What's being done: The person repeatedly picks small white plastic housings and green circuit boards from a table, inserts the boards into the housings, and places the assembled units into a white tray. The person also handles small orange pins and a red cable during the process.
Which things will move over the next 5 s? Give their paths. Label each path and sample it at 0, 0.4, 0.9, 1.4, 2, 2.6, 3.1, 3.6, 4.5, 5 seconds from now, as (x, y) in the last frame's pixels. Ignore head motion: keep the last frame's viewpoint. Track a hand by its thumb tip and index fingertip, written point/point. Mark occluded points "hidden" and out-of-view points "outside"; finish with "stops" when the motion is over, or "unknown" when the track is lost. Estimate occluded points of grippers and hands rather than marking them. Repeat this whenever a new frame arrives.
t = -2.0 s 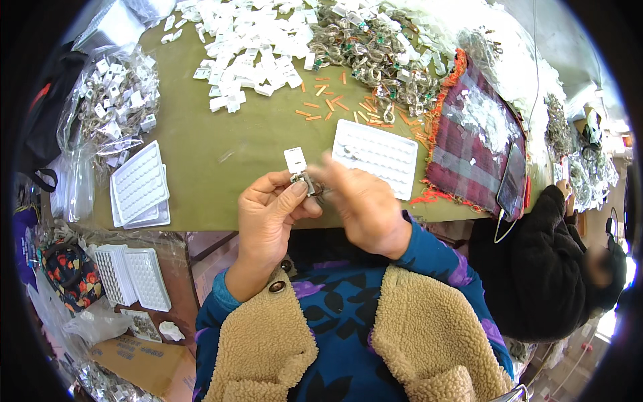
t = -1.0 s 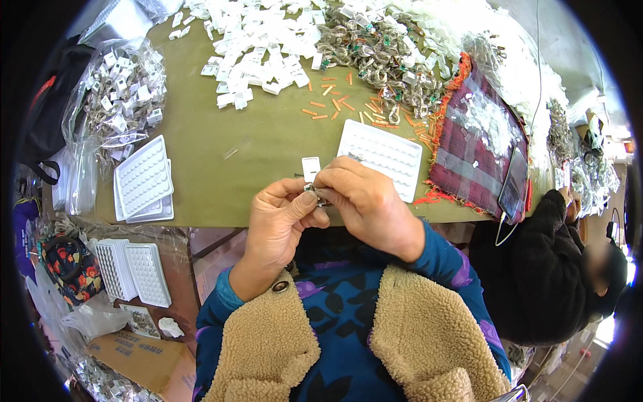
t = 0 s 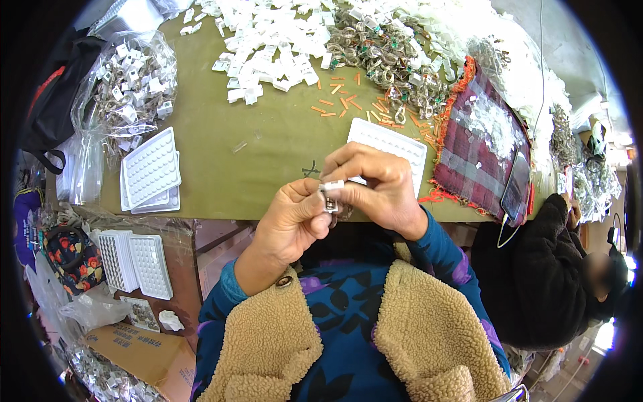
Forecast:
white plastic housing with coiled light wire: (331, 196) (323, 192) (335, 199) (346, 197) (376, 201) (418, 197) (462, 177) (458, 157) (474, 174) (466, 171)
small clear plastic tab: hidden hidden hidden (473, 165) (421, 191) (445, 194) (476, 178) (477, 163) (479, 180) (476, 170)
left hand: (312, 192)/(328, 186) (305, 181)/(321, 187) (317, 179)/(332, 184) (333, 176)/(342, 192) (378, 208)/(384, 190) (426, 200)/(432, 192) (467, 177)/(472, 174) (468, 157)/(464, 153) (478, 178)/(481, 176) (474, 170)/(473, 169)
right hand: (326, 196)/(328, 181) (325, 202)/(328, 187) (356, 218)/(363, 195) (477, 172)/(480, 167) (433, 187)/(424, 191) (456, 189)/(441, 202) (483, 176)/(472, 183) (481, 166)/(476, 166) (485, 178)/(475, 184) (481, 172)/(472, 174)

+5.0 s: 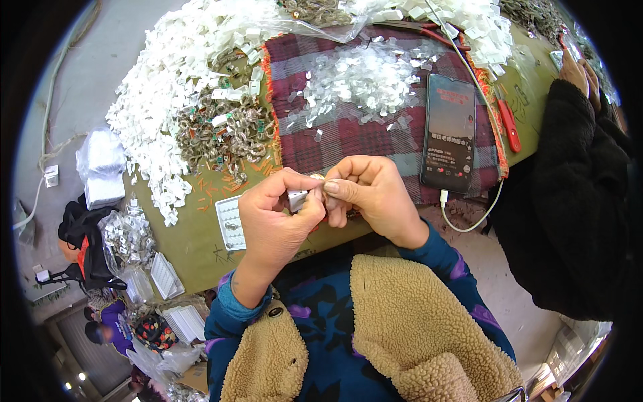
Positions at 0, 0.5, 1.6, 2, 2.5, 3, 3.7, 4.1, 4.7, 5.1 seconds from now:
white plastic housing with coiled light wire: (297, 200) (297, 181) (257, 250) (219, 281) (216, 274) (225, 271) (204, 259) (194, 246) (193, 243) (195, 241)
white hinged plastic housing: hidden hidden hidden hidden hidden hidden (192, 192) (188, 234) (192, 233) (194, 232)
small clear plastic tab: (321, 183) (348, 160) (269, 250) (222, 277) hidden hidden hidden hidden hidden hidden
left hand: (315, 187)/(318, 184) (316, 172)/(316, 163) (239, 252)/(258, 229) (209, 280)/(218, 266) (209, 274)/(216, 257) (215, 272)/(225, 258) (191, 248)/(199, 241) (191, 238)/(196, 232) stops
right hand: (328, 181)/(324, 187) (355, 157)/(354, 155) (277, 248)/(271, 241) (227, 274)/(221, 275) (222, 270)/(212, 271) (233, 269)/(224, 269) (196, 197)/(194, 188) (193, 226)/(191, 223) (203, 155)/(197, 156) (201, 149)/(194, 148)

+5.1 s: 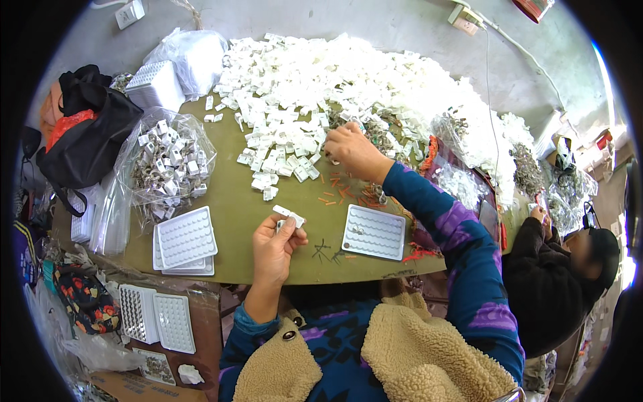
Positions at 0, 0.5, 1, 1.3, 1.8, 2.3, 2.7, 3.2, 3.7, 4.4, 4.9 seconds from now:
white plastic housing with coiled light wire: (281, 225) (285, 236) (309, 263) (308, 260) (315, 265) (317, 265) (317, 268) (309, 268) (309, 277) (315, 273) (323, 284)
white hinged plastic housing: (289, 216) (294, 224) (325, 254) (320, 250) (334, 262) (330, 258) (332, 259) (322, 258) (322, 268) (327, 259) (345, 272)
green circuit board with coiled wire: (333, 159) (316, 210) (334, 259) (342, 267) (344, 267) (351, 264) (341, 266) (331, 261) (334, 267) (334, 269) (347, 286)
left hand: (289, 219)/(291, 217) (296, 231)/(296, 227) (326, 263)/(324, 252) (323, 256)/(320, 246) (339, 273)/(333, 259) (336, 267)/(333, 256) (330, 264)/(332, 261) (332, 266)/(328, 256) (336, 274)/(321, 267) (324, 265)/(332, 257) (342, 283)/(344, 276)
right hand: (334, 156)/(329, 150) (319, 213)/(320, 203) (339, 262)/(335, 259) (346, 265)/(341, 264) (350, 266)/(350, 271) (357, 263)/(354, 261) (347, 271)/(346, 264) (345, 271)/(341, 250) (346, 276)/(347, 268) (352, 272)/(351, 267) (353, 280)/(358, 274)

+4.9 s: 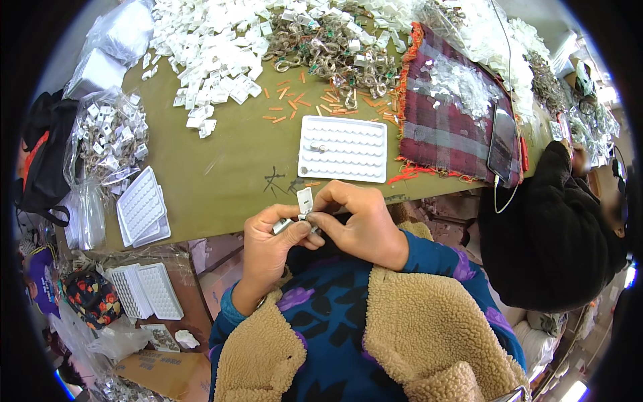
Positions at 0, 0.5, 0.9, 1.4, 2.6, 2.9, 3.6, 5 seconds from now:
white plastic housing with coiled light wire: (281, 226) (262, 205) (261, 202) (260, 201) (260, 200) (258, 201) (266, 205) (256, 204)
white hinged plastic housing: (306, 207) (281, 185) (279, 183) (279, 184) (277, 181) (275, 180) (283, 185) (273, 180)
green circuit board with coiled wire: (311, 225) (290, 199) (289, 198) (288, 197) (286, 196) (285, 194) (291, 199) (282, 197)
silver button battery: (303, 171) (303, 171) (303, 171) (303, 171) (303, 171) (303, 171) (293, 187) (277, 188)
left hand: (305, 221)/(309, 212) (275, 196)/(282, 186) (275, 195)/(283, 184) (274, 194)/(282, 183) (271, 191)/(279, 179) (268, 190)/(278, 177) (273, 197)/(282, 186) (268, 193)/(275, 181)
right hand: (317, 217)/(321, 208) (327, 155)/(327, 146) (333, 155)/(332, 147) (326, 156)/(324, 148) (345, 153)/(340, 144) (341, 159)/(333, 152) (303, 189)/(285, 169) (286, 197)/(283, 181)

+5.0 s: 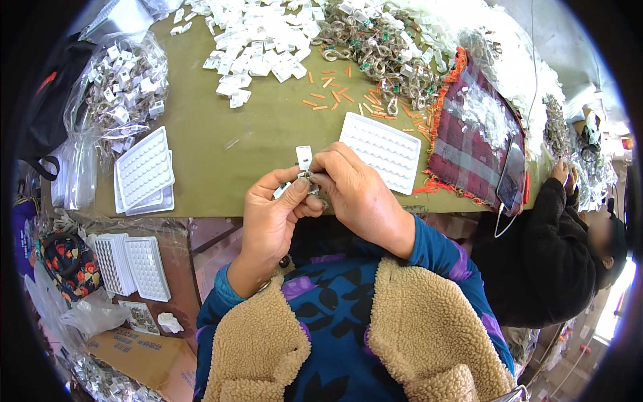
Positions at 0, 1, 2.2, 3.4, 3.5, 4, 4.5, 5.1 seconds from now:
white plastic housing with coiled light wire: (281, 190) (298, 203) hidden (341, 211) (340, 211) (323, 202) hidden hidden
white hinged plastic housing: (305, 168) (323, 185) (372, 206) (364, 208) (367, 213) (350, 200) (290, 187) hidden
green circuit board with coiled wire: (312, 188) (339, 220) (385, 222) hidden hidden hidden (311, 185) hidden
white hinged plastic housing: hidden hidden hidden hidden hidden hidden (305, 74) (302, 167)
left hand: (297, 180)/(305, 170) (320, 198)/(323, 193) (365, 187)/(368, 197) (360, 207)/(365, 202) (361, 207)/(365, 203) (341, 193)/(349, 189) (280, 169)/(290, 167) (292, 172)/(302, 174)
right hand: (317, 188)/(320, 171) (317, 188)/(325, 180) (476, 165)/(476, 160) (376, 232)/(370, 205) (379, 223)/(376, 201) (359, 202)/(359, 197) (305, 84)/(307, 75) (333, 199)/(333, 170)

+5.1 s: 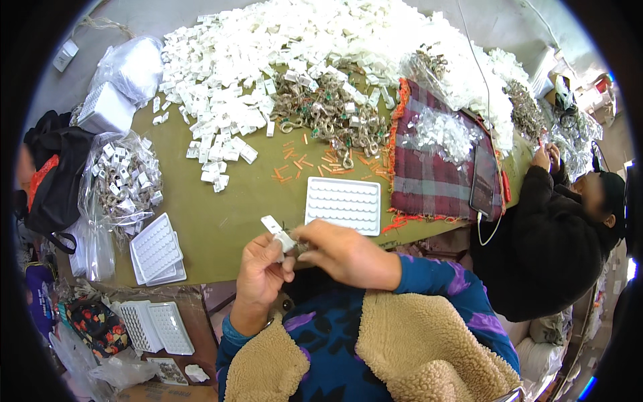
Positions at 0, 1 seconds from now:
white dimpled battery tray: (343, 206) (339, 194)
left hand: (272, 238)/(281, 238) (151, 181)/(150, 179)
right hand: (309, 254)/(302, 231) (365, 217)/(368, 213)

